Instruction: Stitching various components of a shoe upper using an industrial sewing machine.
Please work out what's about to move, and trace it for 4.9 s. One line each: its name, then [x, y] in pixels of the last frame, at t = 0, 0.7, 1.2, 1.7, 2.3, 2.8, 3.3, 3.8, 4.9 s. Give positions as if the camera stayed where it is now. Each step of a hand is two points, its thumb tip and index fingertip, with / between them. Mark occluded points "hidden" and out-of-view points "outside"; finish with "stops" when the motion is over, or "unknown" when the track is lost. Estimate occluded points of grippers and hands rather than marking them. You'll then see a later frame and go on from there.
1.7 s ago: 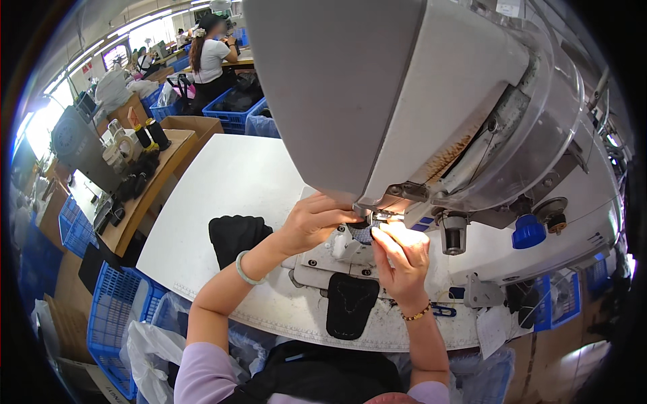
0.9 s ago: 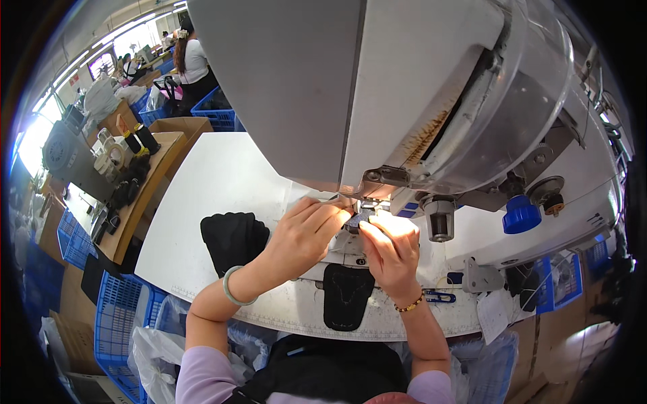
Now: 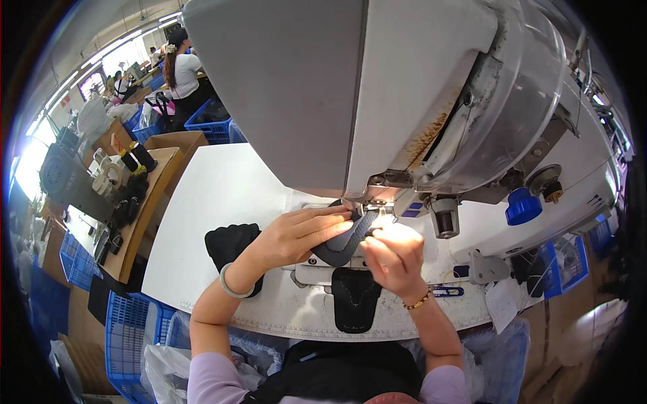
black mesh shoe tongue: [344, 240] [358, 244] [354, 238] [353, 226] [336, 221] [335, 230] [341, 235] [345, 242] [352, 233]
left hand: [320, 240]/[349, 223] [330, 251]/[352, 226] [335, 233]/[344, 215] [331, 224]/[340, 207] [329, 194]/[336, 187] [334, 207]/[342, 194] [332, 216]/[339, 209] [339, 231]/[343, 223] [338, 208]/[346, 207]
right hand: [366, 245]/[368, 239] [376, 255]/[376, 251] [377, 251]/[366, 240] [367, 245]/[364, 234] [371, 233]/[372, 219] [367, 239]/[366, 229] [362, 249]/[351, 242] [373, 253]/[369, 242] [391, 243]/[379, 234]

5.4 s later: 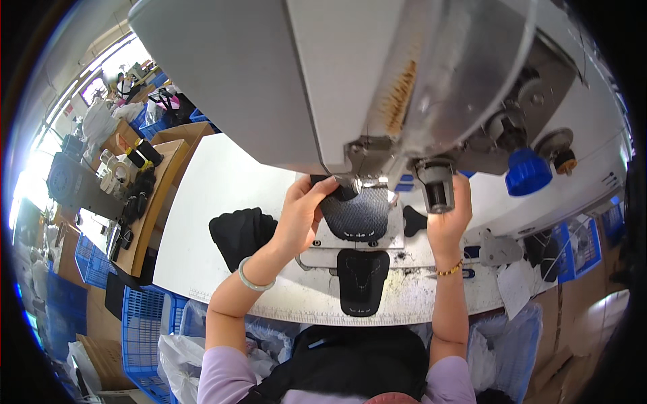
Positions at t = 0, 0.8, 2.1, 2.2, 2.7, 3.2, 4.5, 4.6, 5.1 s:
black mesh shoe tongue: [355, 209] [238, 238] stops
black mesh shoe tongue: [362, 283] [362, 283] [361, 249] [362, 248] [365, 245] [342, 235] [353, 217] stops
small black T-shaped patch: [413, 220] [414, 220] [359, 240] [360, 239] [361, 236] [331, 224] [336, 188] stops
left hand: [329, 179]/[338, 176] [299, 257]/[287, 242] [360, 240]/[367, 237] [360, 239]/[366, 237] [358, 232]/[365, 230] [328, 215]/[334, 210] [350, 195]/[354, 188] [350, 194]/[353, 186] [347, 196]/[352, 192]
right hand: [435, 188]/[441, 177] [421, 223]/[426, 213] [374, 235]/[391, 235] [373, 235]/[391, 235] [401, 236]/[406, 231] [364, 253]/[351, 237] [370, 231]/[364, 213] [369, 230]/[364, 211] [374, 230]/[363, 210]

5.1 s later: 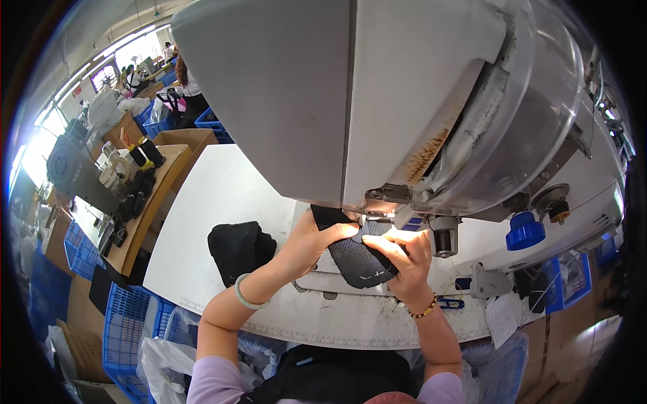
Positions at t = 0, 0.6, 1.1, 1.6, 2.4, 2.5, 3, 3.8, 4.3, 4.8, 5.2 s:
black mesh shoe tongue: [357, 248] [356, 241] [357, 238] [360, 232] [351, 236] [348, 237] [352, 242] [364, 241] [362, 238] [356, 238] [354, 230]
small black T-shaped patch: [345, 222] [345, 222] [330, 218] [329, 219] [339, 234] [341, 238] [358, 245] [365, 232] hidden hidden hidden
left hand: [352, 225]/[356, 221] [347, 212]/[353, 204] [350, 219]/[355, 222] [351, 222]/[354, 221] [341, 222]/[347, 214] [342, 226]/[346, 218] [349, 232]/[351, 234] [350, 259]/[365, 247] [347, 250]/[361, 238] [340, 231]/[353, 223] [338, 223]/[347, 212]
right hand: [373, 259]/[366, 240] [383, 258]/[371, 242] [405, 248]/[392, 234] [407, 235]/[404, 224] [410, 237]/[419, 228] [401, 243]/[410, 237] [372, 261]/[384, 250] [384, 253]/[385, 249] [381, 253]/[378, 248] [371, 252]/[367, 242] [369, 246]/[369, 232]

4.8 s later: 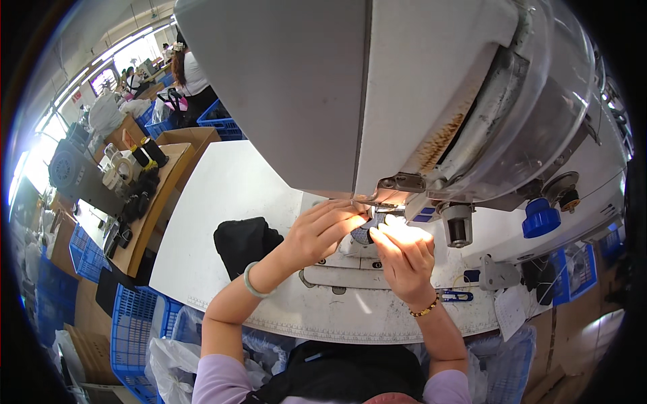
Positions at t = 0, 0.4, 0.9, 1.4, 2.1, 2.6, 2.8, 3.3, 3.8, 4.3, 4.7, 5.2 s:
black mesh shoe tongue: [364, 232] [361, 223] [368, 225] [369, 226] [354, 244] [371, 246] [367, 245] [362, 234] [355, 225] [339, 222] [343, 231] [352, 240]
small black T-shaped patch: hidden hidden [368, 223] [373, 223] [353, 241] [372, 241] [366, 238] [363, 225] [354, 218] [346, 216] stops
left hand: [347, 225]/[360, 217] [345, 217]/[354, 206] [335, 223]/[356, 217] [338, 238]/[357, 222] [329, 242]/[357, 226] [342, 252]/[365, 229] [340, 243]/[361, 222] [339, 230]/[356, 211] [330, 227]/[343, 209] [343, 201]/[350, 191] [347, 205]/[356, 200] [351, 221]/[358, 222]
right hand: [378, 246]/[375, 236] [377, 239]/[377, 226] [375, 243]/[374, 234] [376, 242]/[378, 231] [374, 247]/[378, 237] [382, 260]/[386, 256] [379, 260]/[378, 256] [382, 249]/[375, 240] [376, 240]/[378, 229] [377, 240]/[377, 229] [378, 241]/[378, 230] [372, 252]/[362, 247]

